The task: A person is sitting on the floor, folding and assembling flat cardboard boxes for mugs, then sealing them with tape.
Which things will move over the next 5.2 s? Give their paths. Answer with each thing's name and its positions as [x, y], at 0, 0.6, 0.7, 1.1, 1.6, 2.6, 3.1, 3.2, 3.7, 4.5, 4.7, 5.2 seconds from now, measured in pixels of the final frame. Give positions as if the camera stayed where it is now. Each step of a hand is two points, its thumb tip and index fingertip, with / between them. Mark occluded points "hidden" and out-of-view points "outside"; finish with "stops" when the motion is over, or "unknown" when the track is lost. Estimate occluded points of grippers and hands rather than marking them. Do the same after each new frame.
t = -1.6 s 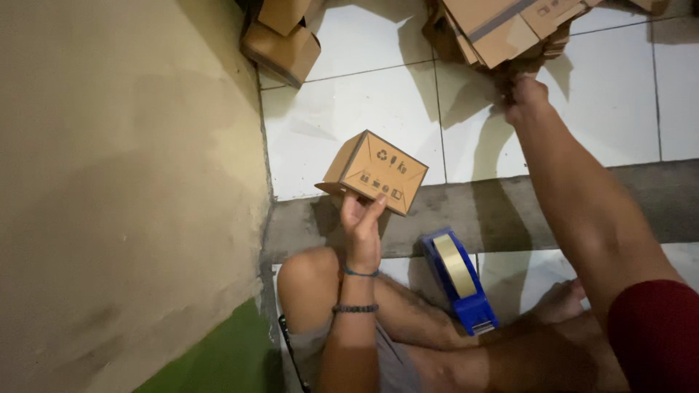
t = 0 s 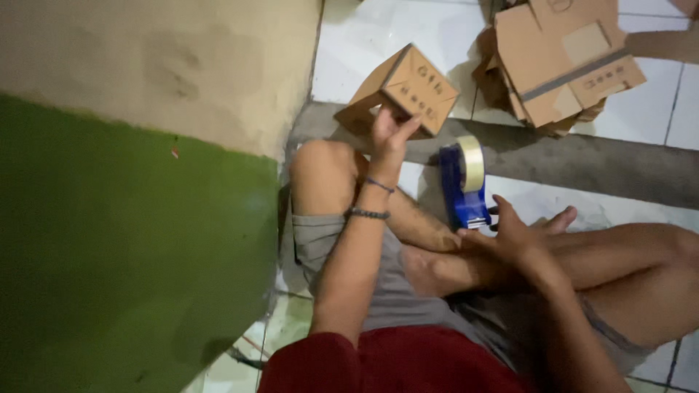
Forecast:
folded cardboard mug box: [402, 92] [475, 167] [470, 177] hidden hidden [651, 228] outside outside outside [499, 150] [486, 145] [495, 143]
blue tape dispenser: [466, 186] [466, 186] [466, 186] [466, 186] [466, 186] [466, 186] [466, 186] [466, 186] [466, 186] [514, 194] [511, 191] [512, 188]
black smartphone: [295, 222] [295, 222] [295, 222] [312, 179] [337, 177] [303, 299] [304, 343] stops
left hand: [423, 121]/[411, 98] [459, 237]/[478, 225] [449, 240]/[475, 232] [301, 240]/[279, 213] [326, 226]/[308, 197] [303, 332]/[273, 304] [595, 344]/[614, 302] [640, 344]/[666, 307] [653, 302]/[645, 225] [475, 181]/[468, 147] [465, 172]/[458, 142] [496, 193]/[483, 163]
right hand: [461, 234]/[496, 201] [478, 218]/[536, 204] [489, 220]/[507, 208] unknown

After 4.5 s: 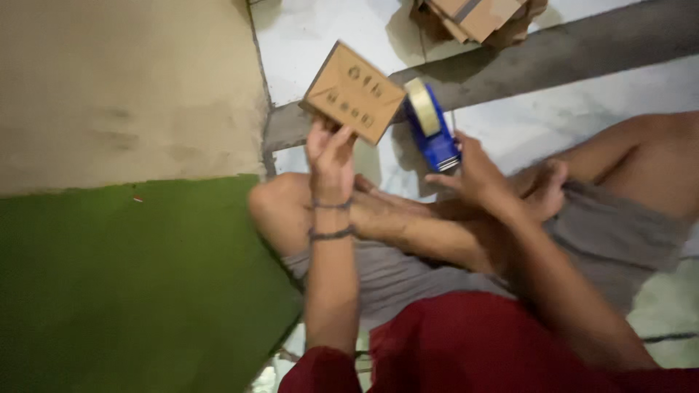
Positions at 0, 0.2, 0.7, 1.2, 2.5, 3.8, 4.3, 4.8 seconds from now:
folded cardboard mug box: [354, 93] [333, 95] [336, 91] [341, 100] [337, 130] [308, 98] [247, 27] [247, 27]
cardboard mug box with window: [476, 10] [476, 10] [476, 10] [476, 10] [476, 10] [476, 10] [476, 10] outside
left hand: [352, 132]/[335, 102] [339, 128]/[322, 102] [371, 136]/[346, 112] [357, 130]/[340, 106] [365, 159]/[353, 135] [351, 158]/[343, 130] [283, 117]/[277, 71] [359, 129]/[364, 108]
right hand: [422, 183]/[452, 135] [425, 185]/[456, 142] [437, 169]/[443, 155] [452, 166]/[452, 175] [434, 201]/[430, 196] [414, 181]/[422, 156] [422, 169]/[419, 147] [435, 27]/outside

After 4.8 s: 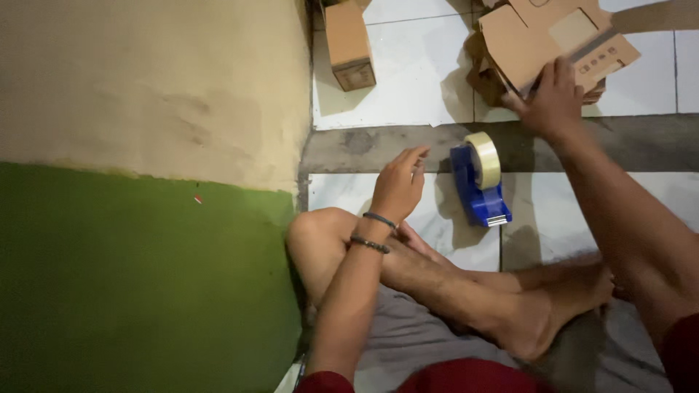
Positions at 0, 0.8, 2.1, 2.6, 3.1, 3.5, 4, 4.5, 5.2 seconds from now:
cardboard mug box with window: [555, 42] [489, 195] [530, 188] [561, 229] [545, 255] [525, 269] [485, 208] [470, 214] [511, 377]
left hand: [421, 173]/[430, 155] [400, 163]/[433, 157] [471, 198]/[424, 136] [496, 241]/[478, 159] [481, 220]/[482, 182] [474, 207]/[464, 212] [444, 186]/[437, 149] [465, 215]/[438, 146] [470, 288]/[460, 282]
right hand: [508, 96]/[545, 71] [558, 156]/[551, 153] [553, 194]/[540, 187] [626, 205]/[591, 180] [635, 211]/[568, 217] [611, 196]/[555, 217] [554, 163]/[560, 145] [499, 208]/[491, 189] [494, 262]/[487, 239]

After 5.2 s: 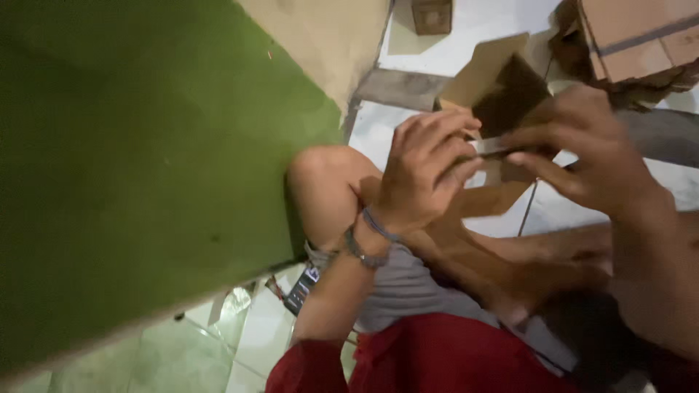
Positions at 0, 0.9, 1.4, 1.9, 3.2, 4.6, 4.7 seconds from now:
cardboard mug box with window: [491, 126] [469, 97] [422, 120] [443, 127] [456, 129] [455, 133] [453, 137]
left hand: [482, 162]/[475, 162] [451, 137]/[446, 154] [411, 141]/[414, 140] [440, 158]/[441, 144] [464, 174]/[465, 161] [462, 183]/[466, 179] [462, 184]/[469, 172]
right hand: [513, 168]/[513, 144] [479, 138]/[487, 136] [458, 150]/[460, 142] [481, 161]/[473, 156] [475, 137]/[483, 104] [497, 138]/[485, 117] [501, 140]/[489, 121]

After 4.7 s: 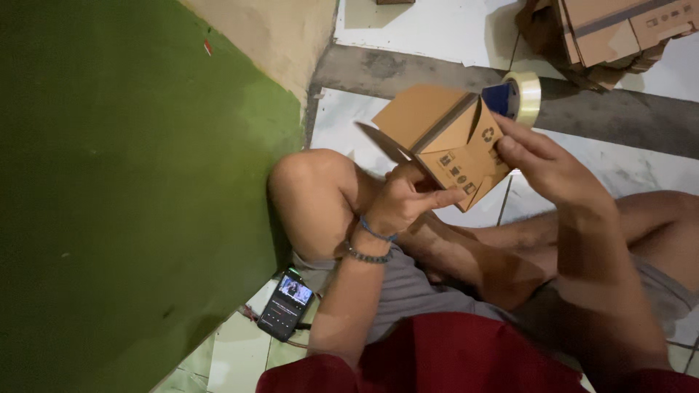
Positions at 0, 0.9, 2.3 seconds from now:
cardboard mug box with window: [446, 142] [443, 124] [409, 66]
left hand: [463, 200]/[468, 184] [460, 180]/[461, 160] [440, 104]/[434, 79]
right hand: [502, 146]/[482, 119] [540, 139]/[530, 106] [473, 175]/[471, 181]

